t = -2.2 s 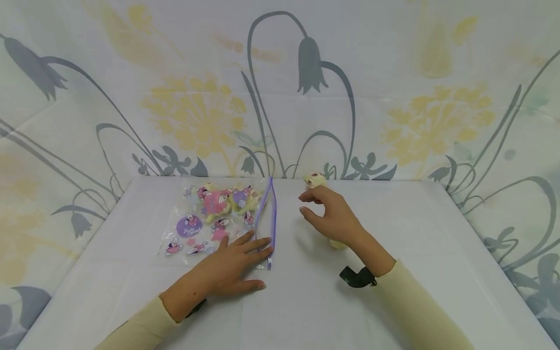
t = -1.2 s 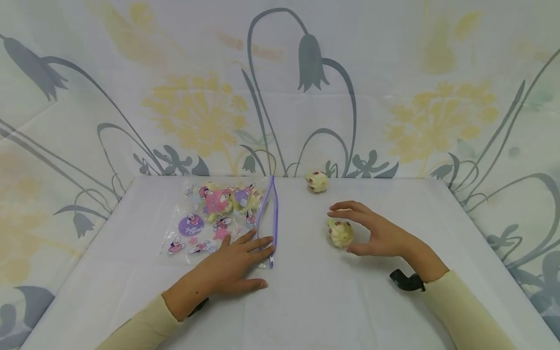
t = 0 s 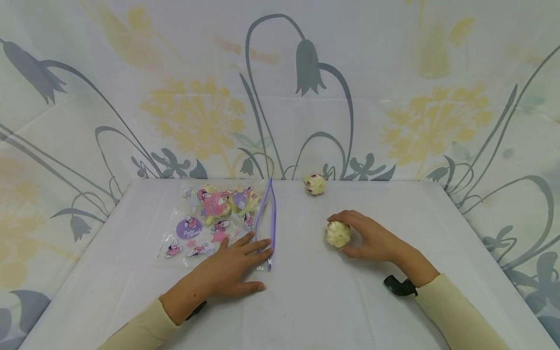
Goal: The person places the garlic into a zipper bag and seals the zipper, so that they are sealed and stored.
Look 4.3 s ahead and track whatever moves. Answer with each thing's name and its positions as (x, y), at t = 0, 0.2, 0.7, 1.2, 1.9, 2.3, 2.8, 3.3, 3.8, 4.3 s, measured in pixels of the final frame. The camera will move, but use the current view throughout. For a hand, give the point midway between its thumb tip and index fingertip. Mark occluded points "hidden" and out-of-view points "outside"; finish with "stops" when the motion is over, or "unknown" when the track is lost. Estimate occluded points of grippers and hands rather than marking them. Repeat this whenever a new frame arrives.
cream garlic-like piece with red spots: (338, 234) (337, 229) (332, 228) (321, 219) (300, 210) (290, 212) (280, 213) (272, 211) (270, 210) (265, 207)
right hand: (338, 234) (338, 229) (332, 228) (322, 218) (304, 209) (295, 208) (285, 207) (280, 205) (278, 204) (273, 205)

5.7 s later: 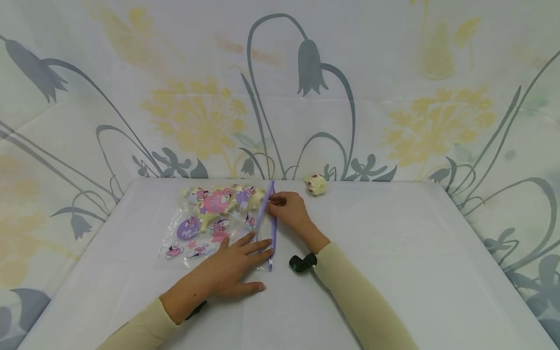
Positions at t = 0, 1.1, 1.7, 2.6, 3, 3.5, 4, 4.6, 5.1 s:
cream garlic-like piece with red spots: (316, 185) hidden (316, 183) (314, 186) (314, 186) (313, 184) (313, 182) (308, 183) (304, 186)
right hand: (271, 203) (295, 184) (309, 180) (313, 184) (312, 184) (312, 183) (312, 181) (309, 182) (305, 184)

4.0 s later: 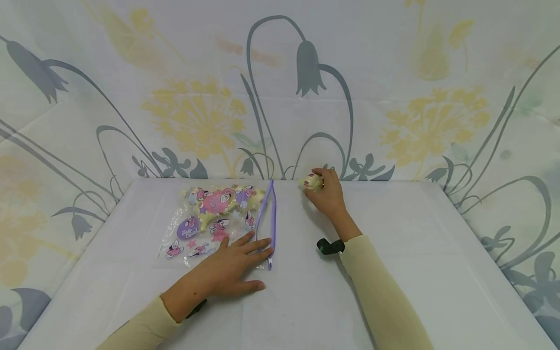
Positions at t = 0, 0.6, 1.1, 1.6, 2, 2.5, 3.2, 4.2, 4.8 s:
cream garlic-like piece with red spots: (312, 182) (307, 183) (303, 186) (295, 191) (286, 198) (280, 203) (274, 205) (262, 207) (257, 210)
right hand: (311, 181) (308, 182) (304, 184) (297, 188) (290, 195) (285, 200) (279, 205) (266, 208) (262, 212)

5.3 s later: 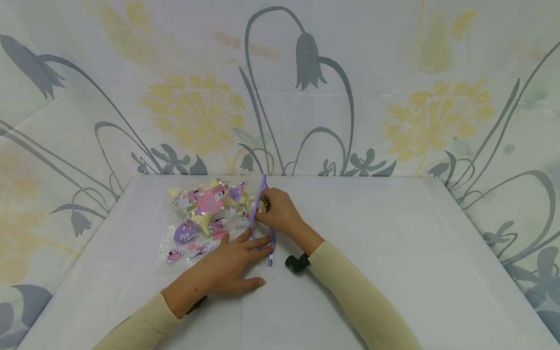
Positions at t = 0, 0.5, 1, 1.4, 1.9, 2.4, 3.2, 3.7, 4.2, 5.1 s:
cream garlic-like piece with red spots: (255, 207) (255, 205) (253, 205) (249, 207) (246, 210) (245, 213) (245, 214) (247, 212) (254, 206) (254, 206)
right hand: (261, 210) (262, 203) (264, 207) (262, 212) (260, 215) (256, 217) (256, 216) (263, 214) (269, 213) (280, 230)

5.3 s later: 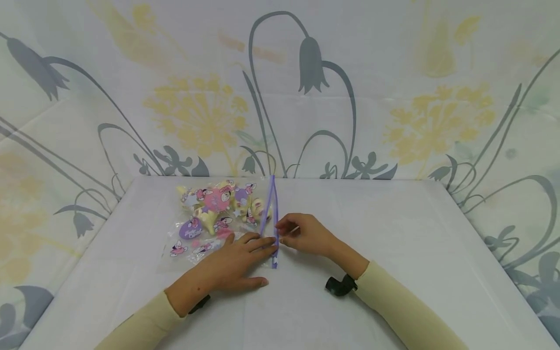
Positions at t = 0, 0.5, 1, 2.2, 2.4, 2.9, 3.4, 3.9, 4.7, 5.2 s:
left hand: (276, 262) (275, 261) (264, 255) unknown
right hand: (282, 234) (286, 239) (287, 243) (280, 258) (278, 257) (277, 256) (277, 251) (277, 246) (276, 248) (275, 258)

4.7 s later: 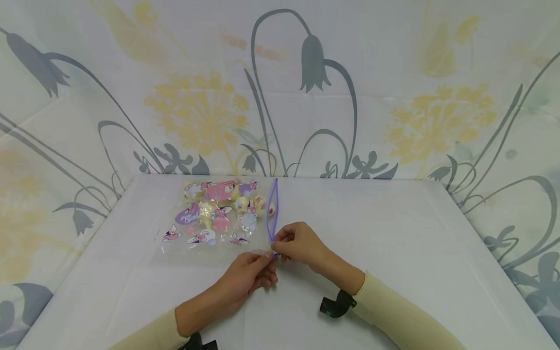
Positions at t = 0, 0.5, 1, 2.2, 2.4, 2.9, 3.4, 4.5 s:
clear printed zipper bag with purple zip: (221, 217) (220, 217) (221, 217) (222, 219) (222, 221) (223, 221) (230, 219) (237, 220)
cream garlic-like piece with red spots: (262, 205) (262, 205) (262, 205) (262, 205) (262, 205) (263, 199) (266, 197) (273, 196)
left hand: (278, 261) (276, 263) (276, 260) (277, 264) (277, 265) (276, 265) (278, 268) (283, 271)
right hand: (276, 247) (276, 257) (277, 255) (281, 227) (281, 223) (281, 212) (288, 198) (295, 189)

